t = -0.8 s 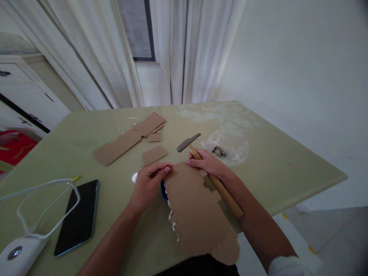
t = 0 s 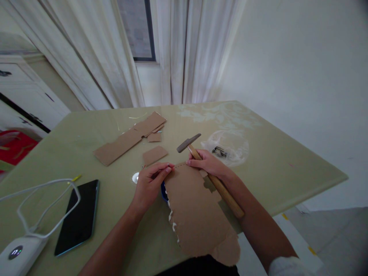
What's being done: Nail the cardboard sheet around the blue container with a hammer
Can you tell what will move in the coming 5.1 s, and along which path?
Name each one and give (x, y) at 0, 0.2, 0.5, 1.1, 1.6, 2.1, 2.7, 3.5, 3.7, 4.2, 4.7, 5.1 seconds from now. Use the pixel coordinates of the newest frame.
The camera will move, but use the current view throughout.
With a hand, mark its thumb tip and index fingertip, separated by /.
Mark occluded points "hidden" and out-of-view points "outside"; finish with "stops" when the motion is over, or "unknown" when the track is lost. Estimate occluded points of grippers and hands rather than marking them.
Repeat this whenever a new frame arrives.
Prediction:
hammer with wooden handle: (191, 149) (191, 149) (192, 149) (192, 148) (192, 148) (187, 157) (183, 153) (181, 156) stops
right hand: (185, 164)/(191, 162) (185, 163)/(190, 162) (185, 164)/(190, 162) (185, 163)/(190, 161) (186, 159)/(192, 160) (191, 162)/(200, 166) (183, 160)/(194, 164) stops

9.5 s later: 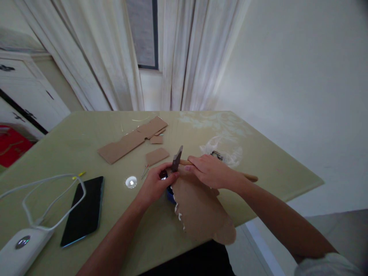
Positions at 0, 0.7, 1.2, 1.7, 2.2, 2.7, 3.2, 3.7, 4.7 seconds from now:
hammer with wooden handle: (183, 162) (195, 145) (199, 147) (201, 147) stops
thin metal nail: (144, 171) (144, 171) (144, 171) (145, 170) (147, 170) (145, 164) (148, 158) (151, 153) (164, 154)
thin metal nail: (145, 172) (145, 172) (145, 172) (147, 173) (149, 173) (153, 180) hidden hidden (131, 197)
left hand: (179, 174)/(180, 167) (179, 173)/(177, 164) (175, 170)/(175, 163) (154, 160)/(152, 161) (144, 170)/(141, 175) (145, 165)/(144, 167) (155, 168)/(160, 163) (153, 153)/(150, 149) (166, 154)/(163, 153)
right hand: (186, 167)/(193, 169) (194, 148)/(198, 156) (198, 150)/(202, 157) (200, 149)/(205, 157) stops

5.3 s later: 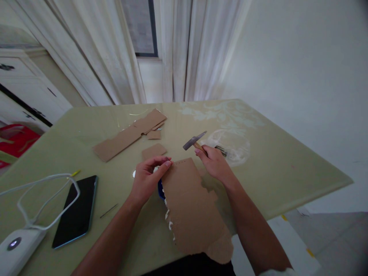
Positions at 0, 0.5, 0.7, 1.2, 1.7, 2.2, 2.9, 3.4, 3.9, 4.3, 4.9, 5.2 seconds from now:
right hand: (196, 149)/(202, 158) (193, 151)/(200, 161) (189, 155)/(200, 162) (186, 161)/(197, 163) stops

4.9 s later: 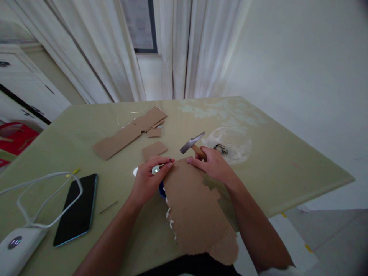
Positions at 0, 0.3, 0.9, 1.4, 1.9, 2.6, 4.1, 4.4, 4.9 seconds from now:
hammer with wooden handle: (195, 148) (195, 148) (195, 148) (194, 148) (194, 145) (185, 148) (183, 152) (182, 153) (185, 149)
right hand: (187, 159)/(198, 161) (188, 159)/(199, 161) (187, 159)/(199, 162) (188, 158)/(200, 162) (191, 150)/(205, 160) (181, 155)/(194, 161) stops

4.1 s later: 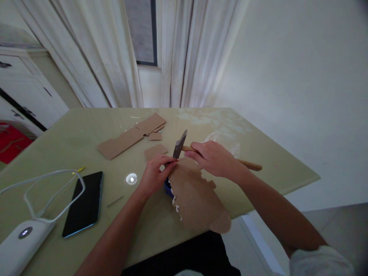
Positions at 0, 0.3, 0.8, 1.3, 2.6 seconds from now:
left hand: (175, 163)/(178, 162) (175, 162)/(178, 162) (176, 163)/(178, 162) (176, 164)/(178, 163) (179, 169)/(179, 160)

